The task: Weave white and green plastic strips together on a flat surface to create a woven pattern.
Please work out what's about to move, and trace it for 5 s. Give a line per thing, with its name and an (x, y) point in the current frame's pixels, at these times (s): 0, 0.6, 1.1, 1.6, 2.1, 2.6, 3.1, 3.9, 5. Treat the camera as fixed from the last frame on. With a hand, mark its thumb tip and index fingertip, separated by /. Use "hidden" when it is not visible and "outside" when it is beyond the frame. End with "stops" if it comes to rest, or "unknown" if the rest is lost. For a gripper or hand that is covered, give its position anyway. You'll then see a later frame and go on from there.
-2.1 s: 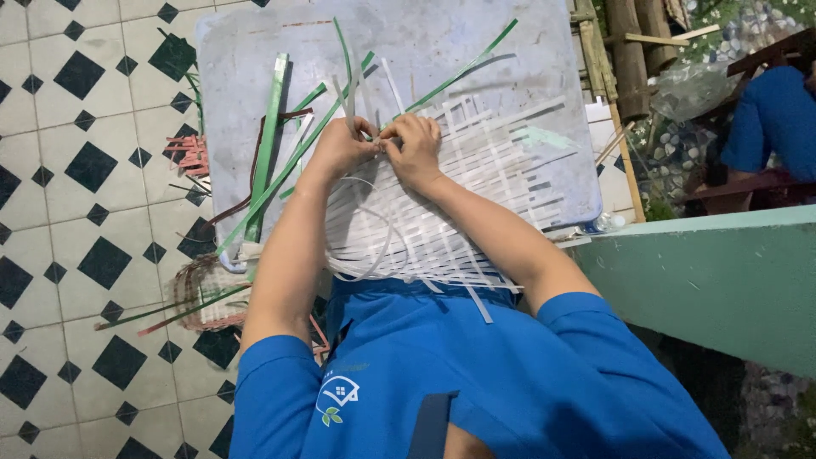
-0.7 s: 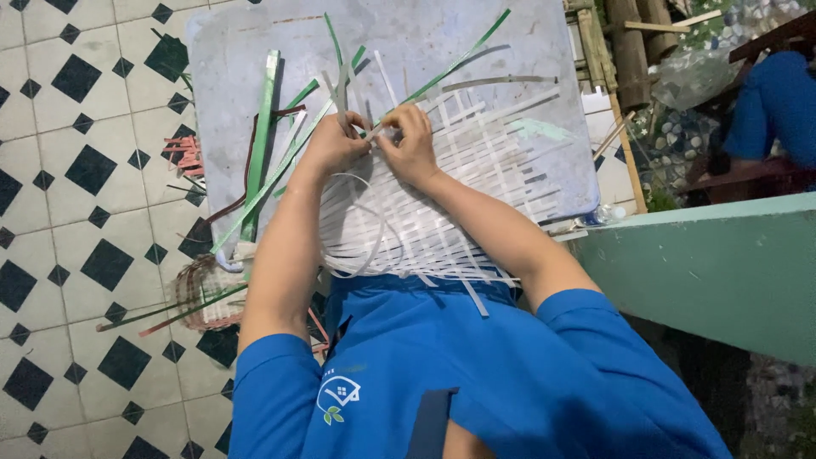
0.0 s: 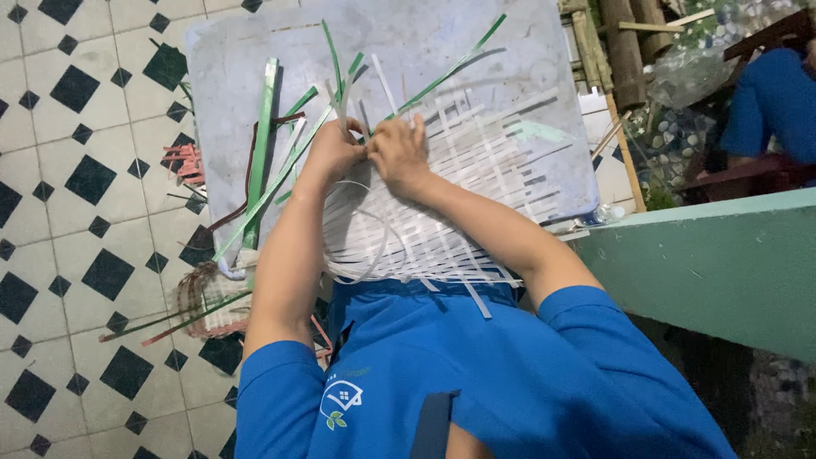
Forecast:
woven mat of white and green plastic strips: (430, 201) (438, 192) (450, 187) (455, 182) (457, 184) (441, 178) (450, 178) (415, 185) (419, 184)
left hand: (373, 152)/(368, 139) (372, 153)/(374, 139) (371, 140)/(374, 131) (380, 125)/(381, 119) (387, 125)/(386, 112) (379, 121)/(380, 105) (377, 121)/(375, 103) (371, 141)/(371, 122) (362, 130)/(370, 123)
right hand: (363, 154)/(374, 153) (452, 114)/(451, 119) (565, 136)/(561, 127) (577, 127)/(583, 144) (558, 170)/(549, 154) (503, 154)/(505, 154) (664, 193)/(674, 189) (392, 115)/(393, 108) (377, 116)/(394, 122)

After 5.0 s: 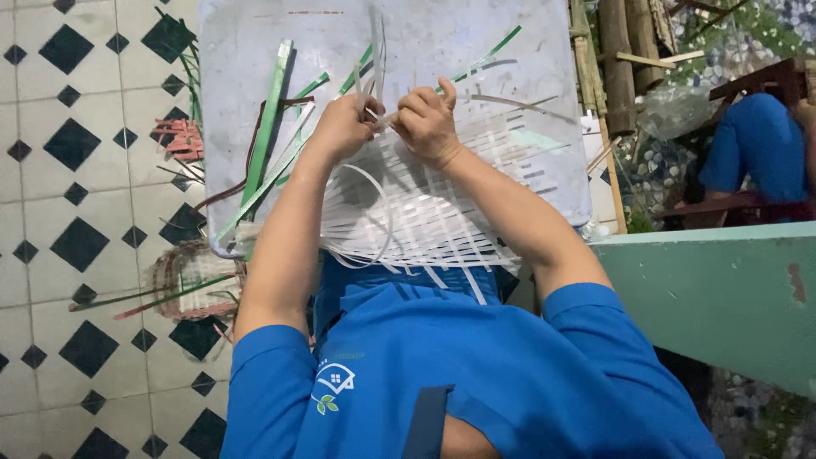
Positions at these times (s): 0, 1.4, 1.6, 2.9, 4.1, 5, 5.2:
woven mat of white and green plastic strips: (425, 186) (440, 193) (429, 193) stops
left hand: (373, 125)/(382, 119) (388, 123)/(395, 109) (384, 127)/(393, 113) (381, 120)/(382, 117) (382, 122)/(382, 114) (385, 115)/(380, 114) (387, 114)/(379, 114)
right hand: (392, 113)/(407, 121) (452, 159)/(444, 144) (400, 164)/(401, 157) (401, 142)/(399, 117) (400, 147)/(398, 112) (396, 142)/(396, 118) (398, 137)/(397, 120)

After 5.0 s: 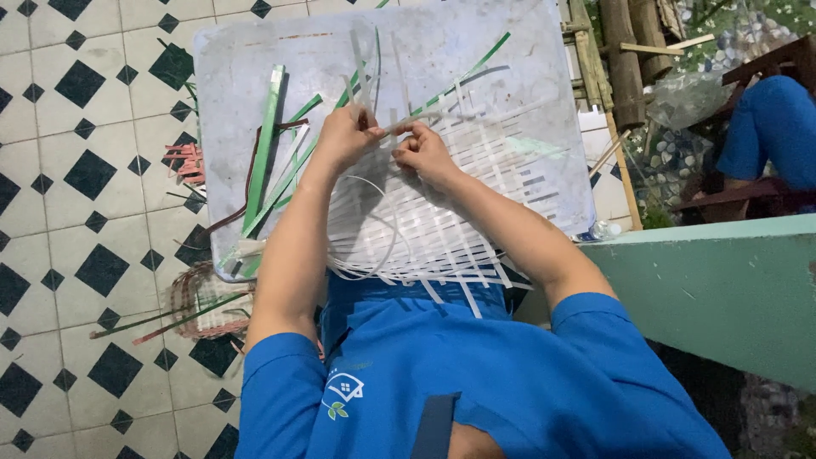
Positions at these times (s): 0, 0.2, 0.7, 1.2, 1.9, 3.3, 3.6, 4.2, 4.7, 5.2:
right hand: (393, 157)/(392, 134) (394, 152)/(392, 136) (395, 158)/(388, 134) (394, 162)/(387, 134) (395, 161)/(387, 131) (402, 158)/(397, 126) (404, 150)/(393, 133) (406, 141)/(404, 132) (397, 151)/(401, 135) (403, 143)/(409, 127)

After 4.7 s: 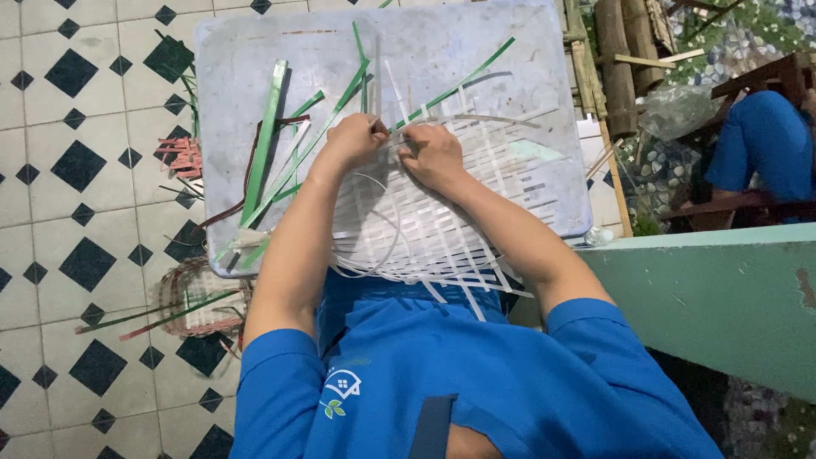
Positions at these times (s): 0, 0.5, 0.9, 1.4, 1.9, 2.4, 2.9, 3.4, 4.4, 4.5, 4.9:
left hand: (384, 136)/(386, 137) (384, 138)/(388, 138) (384, 139)/(387, 138) (382, 139)/(385, 141) (391, 142)/(385, 144) (364, 88)/(329, 42) (392, 140)/(410, 123) (389, 136)/(391, 107) (381, 132)/(391, 109) (381, 133)/(390, 109) (395, 125)/(406, 115)
right hand: (400, 152)/(405, 136) (407, 144)/(413, 128) (411, 140)/(406, 127) stops

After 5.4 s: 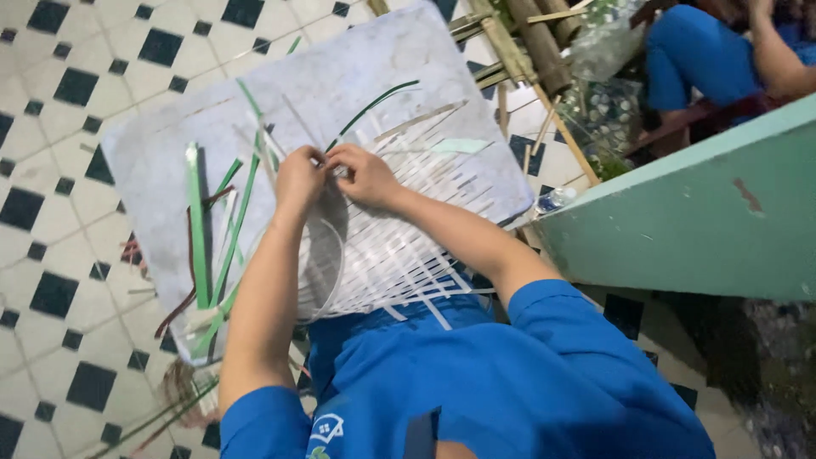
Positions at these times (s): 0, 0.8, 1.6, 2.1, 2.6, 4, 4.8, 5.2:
right hand: (340, 179)/(330, 169) (340, 176)/(332, 168) (343, 176)/(335, 167) (346, 169)/(340, 168) (345, 170)/(338, 168) (351, 167)/(344, 162) (351, 166)/(348, 142) (352, 164)/(352, 129)

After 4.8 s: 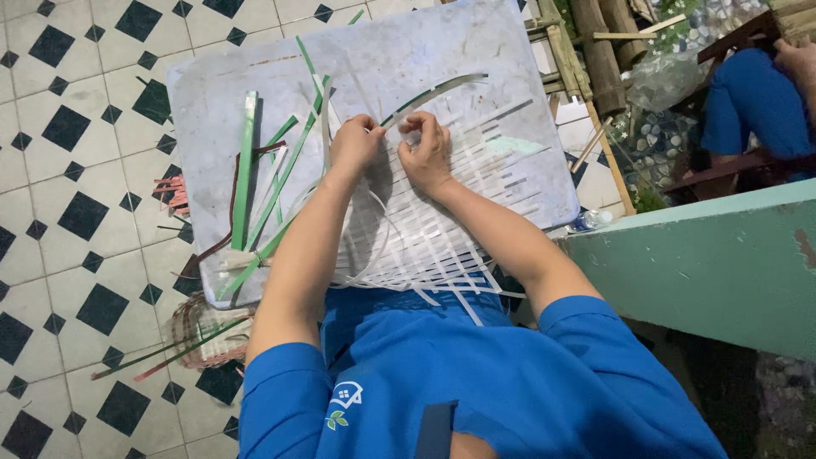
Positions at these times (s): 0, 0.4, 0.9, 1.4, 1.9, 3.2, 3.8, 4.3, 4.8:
right hand: (405, 146)/(409, 122) (406, 144)/(415, 109) (410, 138)/(416, 109) (408, 134)/(403, 127) (400, 142)/(391, 115) (412, 134)/(416, 106) (404, 133)/(399, 127) (400, 138)/(397, 113) (397, 143)/(392, 114)

